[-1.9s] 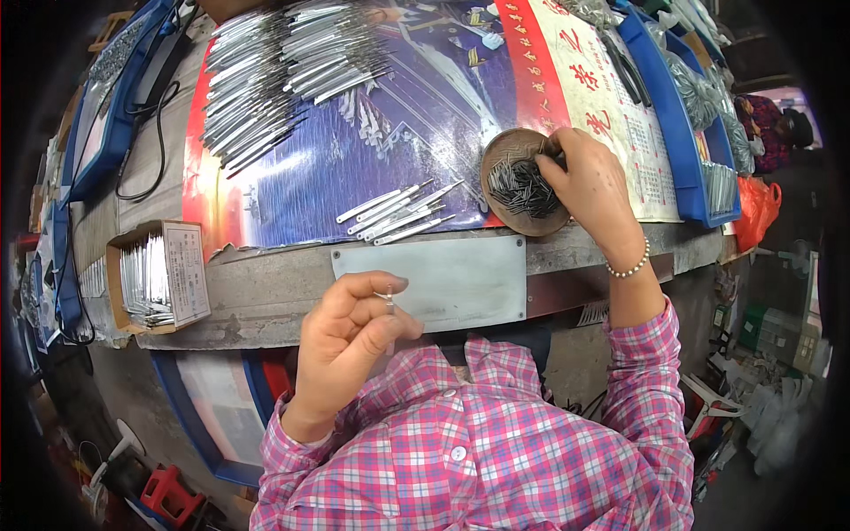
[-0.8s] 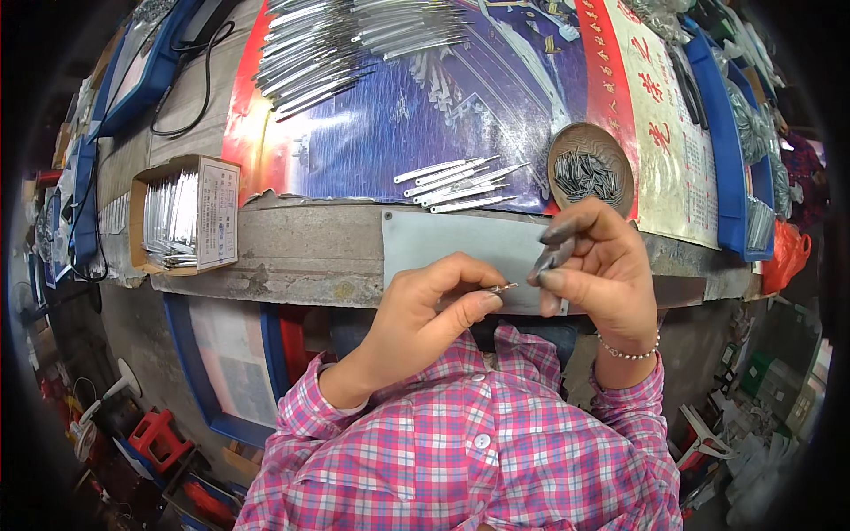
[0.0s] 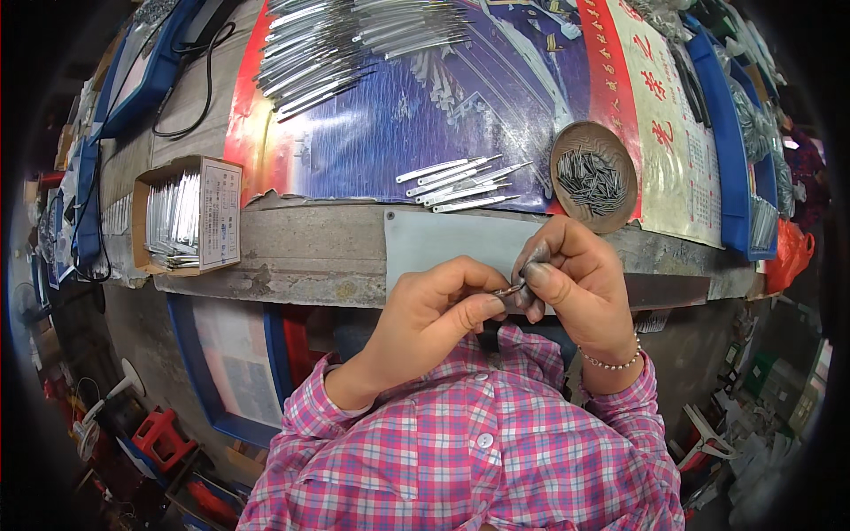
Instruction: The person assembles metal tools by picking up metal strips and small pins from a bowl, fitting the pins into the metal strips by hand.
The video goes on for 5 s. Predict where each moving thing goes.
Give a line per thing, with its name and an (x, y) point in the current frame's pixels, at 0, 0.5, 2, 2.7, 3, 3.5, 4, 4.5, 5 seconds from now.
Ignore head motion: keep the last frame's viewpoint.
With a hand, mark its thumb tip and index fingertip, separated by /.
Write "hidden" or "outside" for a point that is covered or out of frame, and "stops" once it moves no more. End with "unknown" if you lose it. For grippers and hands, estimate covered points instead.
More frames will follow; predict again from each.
silver metal strip handle: (432, 170) (432, 170) hidden hidden hidden hidden hidden (501, 284) (495, 287)
left hand: (493, 302)/(499, 291) (494, 308)/(498, 299) (440, 178)/(447, 156) (411, 156)/(428, 130) (412, 134)/(433, 112) (417, 141)/(420, 102) (419, 132)/(425, 119) (487, 286)/(496, 272) (493, 297)/(496, 284)
right hand: (533, 268)/(530, 264) (535, 287)/(539, 279) (556, 282)/(563, 277) (610, 186)/(616, 171) (598, 162)/(607, 155) (607, 160)/(614, 156) (624, 170)/(629, 168) (551, 278)/(544, 257) (553, 285)/(560, 250)

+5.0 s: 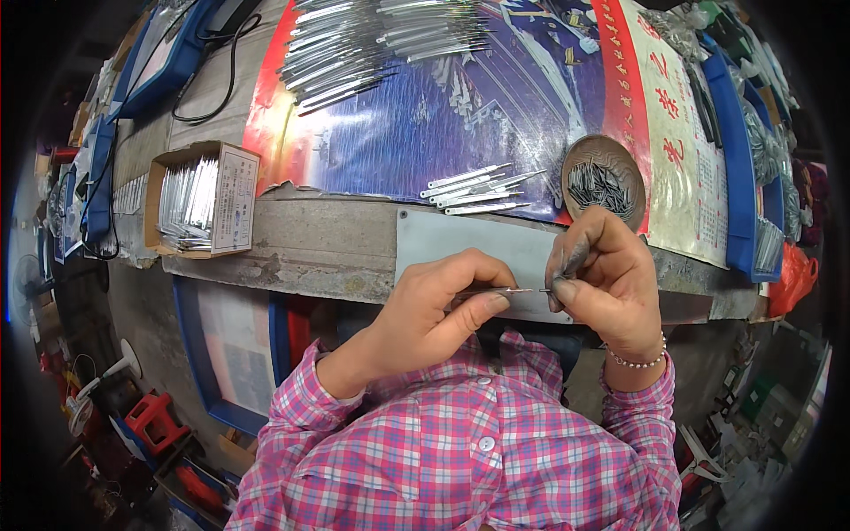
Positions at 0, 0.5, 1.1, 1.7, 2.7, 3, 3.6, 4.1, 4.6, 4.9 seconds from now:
silver metal strip handle: (502, 291) (505, 298) (501, 305) (504, 309) (516, 327) (519, 318) (425, 68) hidden hidden hidden
small dark metal pin: (545, 291) (538, 301) (549, 309) (535, 310) (537, 328) (544, 319) hidden hidden hidden hidden
left hand: (499, 300)/(503, 287) (497, 304)/(503, 291) (506, 316)/(507, 302) (511, 319)/(512, 305) (507, 334)/(519, 321) (520, 330)/(525, 316) (429, 74)/(437, 61) (431, 33)/(434, 25) (460, 135)/(464, 118) (451, 157)/(467, 139)
right hand: (559, 291)/(567, 257) (550, 302)/(553, 265) (563, 311)/(569, 271) (551, 308)/(557, 274) (549, 331)/(561, 305) (561, 316)/(569, 312) (581, 281)/(574, 273) (585, 287)/(591, 283) (577, 287)/(586, 286) (574, 286)/(584, 285)

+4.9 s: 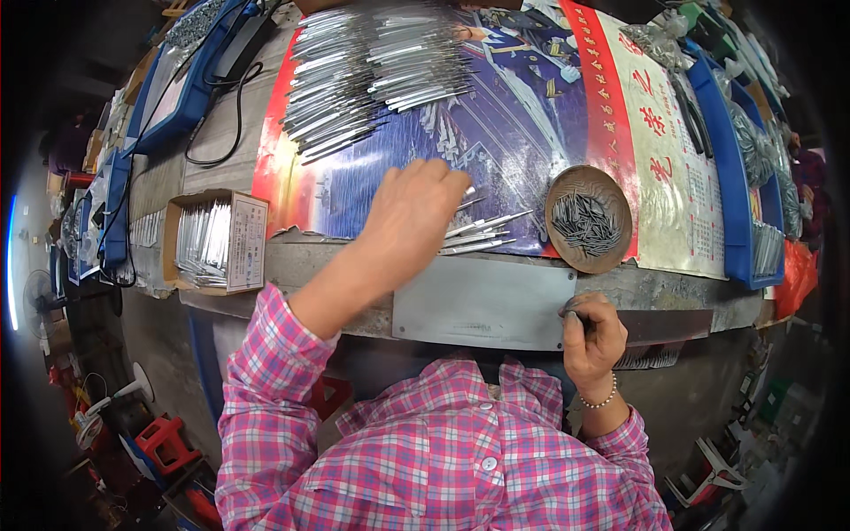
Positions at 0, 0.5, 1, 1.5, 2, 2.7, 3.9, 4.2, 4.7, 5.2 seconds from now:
silver metal strip handle: hidden hidden hidden (456, 305) (496, 332) (507, 340) hidden hidden hidden hidden
silver metal strip handle: (448, 216) (448, 216) (448, 216) (448, 216) (448, 216) (448, 216) (448, 216) (448, 216) (438, 222) (427, 229)
small dark metal pin: hidden hidden hidden (583, 241) (526, 332) (523, 341) hidden hidden hidden hidden
left hand: (445, 200)/(459, 182) (430, 194)/(446, 174) (418, 192)/(434, 174) (453, 314)/(467, 295) (493, 339)/(498, 328) (493, 348)/(500, 336) (417, 82)/(419, 72) (427, 110)/(427, 100) (438, 211)/(460, 185) (418, 239)/(434, 221)
right hand: (565, 315)/(575, 312) (602, 221)/(608, 208) (588, 207)/(596, 200) (593, 253)/(591, 239) (544, 331)/(543, 305) (537, 345)/(539, 327) (561, 319)/(570, 314) (560, 323)/(571, 319) (595, 272)/(603, 261) (600, 216)/(607, 205)

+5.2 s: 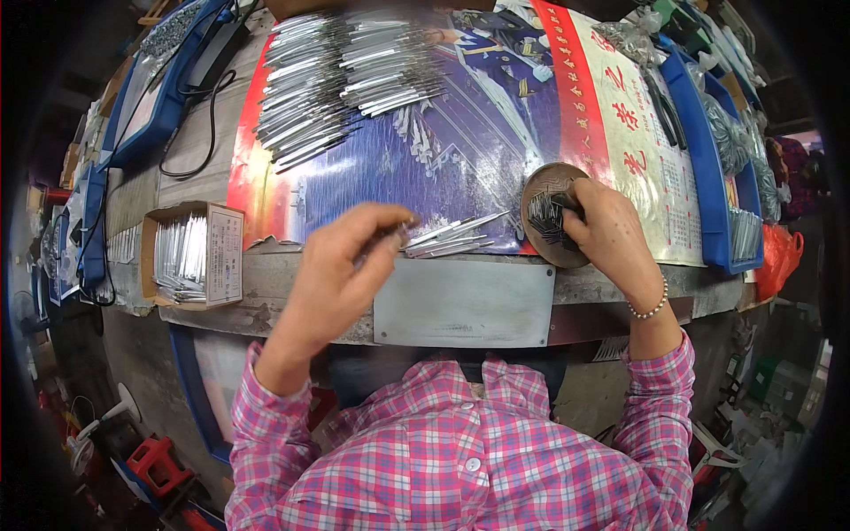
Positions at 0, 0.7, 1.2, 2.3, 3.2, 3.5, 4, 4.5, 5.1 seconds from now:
silver metal strip handle: (401, 234) (478, 312) (490, 318) (484, 320) hidden hidden hidden hidden hidden
small dark metal pin: hidden (584, 205) (532, 300) (495, 314) hidden hidden hidden hidden hidden
left hand: (393, 245)/(408, 225) (469, 325)/(481, 305) (484, 332)/(491, 314) (480, 330)/(484, 321) (379, 65)/(381, 57) (412, 154)/(414, 135) (434, 221)/(444, 189) (492, 195)/(488, 179) (423, 185)/(439, 155)
right hand: (575, 211)/(581, 200) (597, 215)/(590, 196) (546, 301)/(533, 286) (505, 309)/(510, 302) (524, 308)/(521, 299) (549, 306)/(548, 299) (539, 321)/(543, 314) (553, 299)/(558, 293) (572, 224)/(576, 210)

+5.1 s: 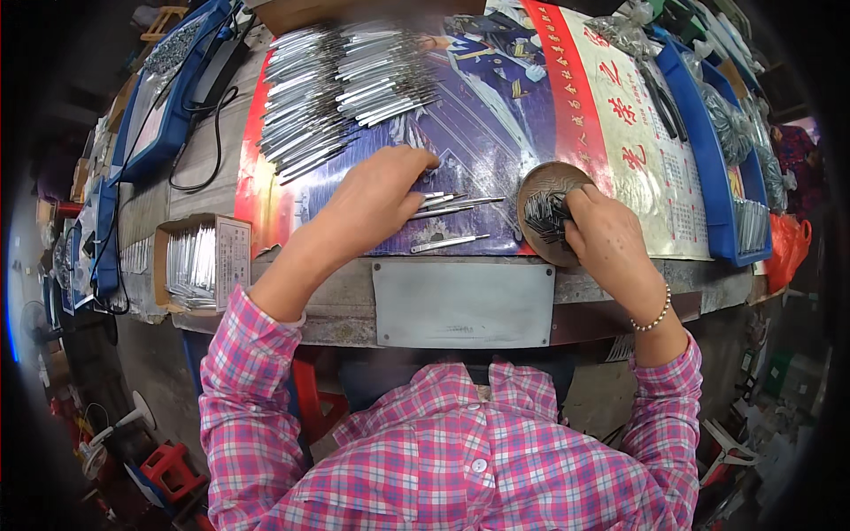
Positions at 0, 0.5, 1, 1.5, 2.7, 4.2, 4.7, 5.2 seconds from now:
silver metal strip handle: hidden hidden (471, 291) (483, 322) hidden hidden hidden hidden
silver metal strip handle: hidden (426, 209) (426, 209) (426, 209) (426, 209) hidden (446, 284) (475, 308)
small dark metal pin: hidden hidden (583, 217) (509, 311) hidden hidden hidden hidden
left hand: (422, 191)/(436, 161) (405, 183)/(419, 165) (465, 305)/(474, 285) (481, 331)/(488, 316) (402, 130)/(411, 116) (422, 200)/(414, 187) (440, 301)/(442, 274) (470, 318)/(476, 301)
right hand: (573, 223)/(576, 209) (580, 202)/(583, 198) (587, 218)/(582, 220) (519, 292)/(519, 289) (610, 242)/(560, 237) (579, 216)/(582, 192) (584, 208)/(583, 200) (531, 274)/(530, 267)

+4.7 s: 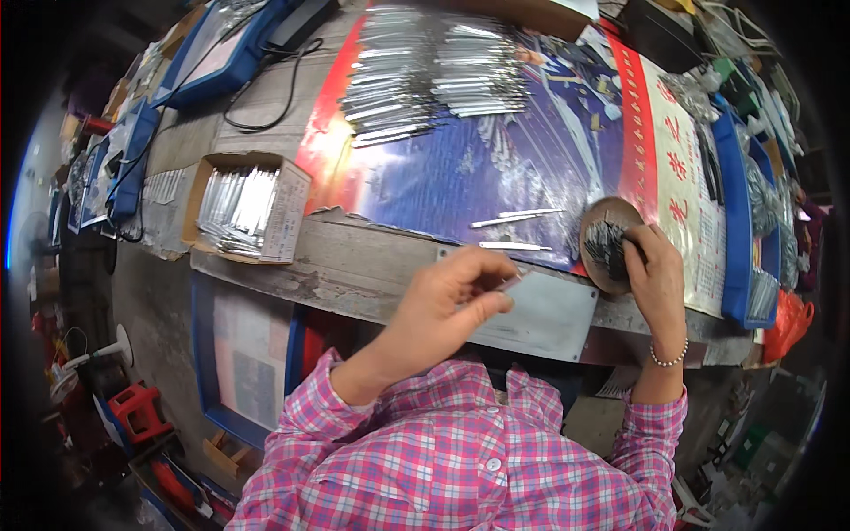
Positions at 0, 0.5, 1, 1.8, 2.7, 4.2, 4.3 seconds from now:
silver metal strip handle: (507, 283) (529, 311) (529, 324) (531, 334) (526, 337) hidden hidden
small dark metal pin: hidden (577, 296) (565, 321) (557, 335) (550, 340) hidden hidden
left hand: (499, 297)/(507, 273) (524, 319)/(530, 305) (523, 332)/(527, 320) (523, 341)/(526, 332) (519, 338)/(527, 335) (473, 63)/(476, 58) (476, 65)/(480, 59)
right hand: (630, 243)/(630, 236) (588, 290)/(587, 284) (578, 322)/(576, 314) (570, 340)/(579, 316) (560, 340)/(568, 315) (571, 344)/(571, 340) (575, 343)/(575, 339)

